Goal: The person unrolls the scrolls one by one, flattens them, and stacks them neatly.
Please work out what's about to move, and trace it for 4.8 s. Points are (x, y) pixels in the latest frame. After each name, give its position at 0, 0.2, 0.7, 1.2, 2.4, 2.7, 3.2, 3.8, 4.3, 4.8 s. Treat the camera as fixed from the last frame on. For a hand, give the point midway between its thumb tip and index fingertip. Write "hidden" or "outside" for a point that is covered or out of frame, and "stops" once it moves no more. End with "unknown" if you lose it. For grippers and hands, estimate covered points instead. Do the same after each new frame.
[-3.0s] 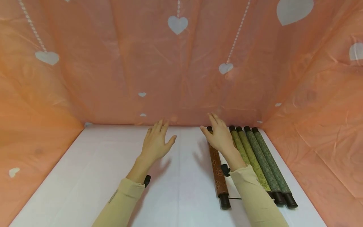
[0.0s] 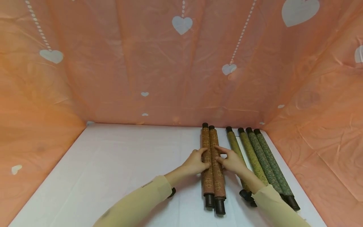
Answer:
brown patterned scroll: (212, 165) (203, 164) (181, 170) (173, 177) (174, 178) stops
left hand: (207, 156) (198, 155) (177, 160) (169, 169) (169, 172) (169, 174) (167, 175) (164, 179) (159, 176) (155, 175)
right hand: (213, 152) (206, 151) (184, 156) (176, 165) (179, 165) (181, 166) (183, 164) (185, 167) (191, 166) (196, 164)

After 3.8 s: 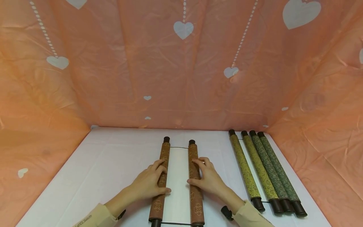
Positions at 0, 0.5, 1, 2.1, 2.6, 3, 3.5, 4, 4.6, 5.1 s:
left hand: (167, 182) (161, 179) (157, 178) (146, 176) (143, 178) (137, 178) (134, 179) (128, 177) (125, 177) (121, 176)
right hand: (188, 170) (194, 170) (198, 168) (211, 170) (214, 172) (220, 172) (222, 175) (230, 173) (233, 177) (235, 175)

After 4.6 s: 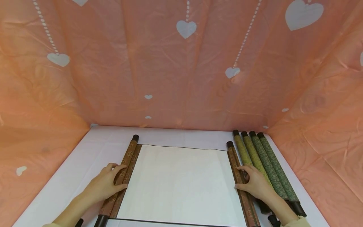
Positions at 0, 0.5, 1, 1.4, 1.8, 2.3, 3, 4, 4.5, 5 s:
brown patterned scroll: (183, 182) (182, 182) (177, 180) (175, 173) (173, 166) (170, 161) stops
left hand: (125, 176) (121, 175) (116, 172) (115, 164) (114, 158) (114, 155) (116, 157) (154, 146) (199, 150) (234, 166)
right hand: (233, 177) (235, 175) (230, 172) (231, 165) (228, 155) (221, 152) (221, 154) (228, 154) (249, 159) (254, 162)

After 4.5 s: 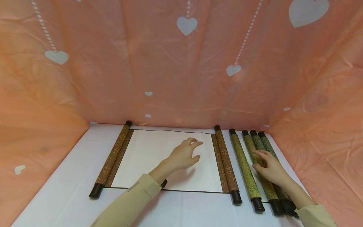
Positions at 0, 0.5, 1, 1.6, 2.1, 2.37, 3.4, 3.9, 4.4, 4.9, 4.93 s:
yellow-green patterned scroll: (252, 166) (252, 166) (252, 167) (251, 166) (251, 166) (252, 161) (205, 156) (185, 164) (182, 166) (184, 164) (183, 164)
left hand: (199, 149) (234, 165) (246, 168) (248, 167) (248, 164) (249, 159) (199, 147) (179, 151) (176, 154) (172, 150) (172, 149)
right hand: (250, 159) (254, 162) (252, 162) (250, 162) (251, 161) (253, 156) (208, 151) (187, 157) (186, 158) (191, 157) (191, 157)

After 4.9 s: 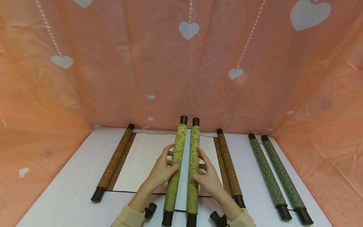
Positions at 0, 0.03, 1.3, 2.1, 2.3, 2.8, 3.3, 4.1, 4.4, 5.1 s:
left hand: (174, 153) (174, 153) (175, 153) (169, 152) (170, 152) (168, 151) (164, 150) stops
right hand: (193, 160) (193, 160) (194, 157) (200, 156) (198, 156) (202, 154) (206, 154) (208, 153) stops

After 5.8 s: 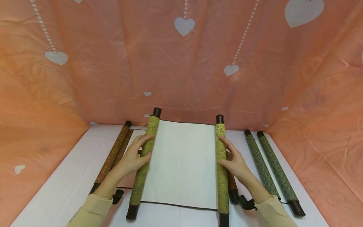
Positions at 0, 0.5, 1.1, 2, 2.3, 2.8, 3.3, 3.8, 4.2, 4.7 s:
left hand: (151, 144) (152, 146) (147, 146) (143, 146) (143, 146) (138, 145) (136, 144) (136, 145) (131, 144) (129, 143)
right hand: (217, 149) (216, 149) (221, 149) (224, 150) (226, 149) (230, 149) (235, 149) (234, 149) (239, 148) (241, 148)

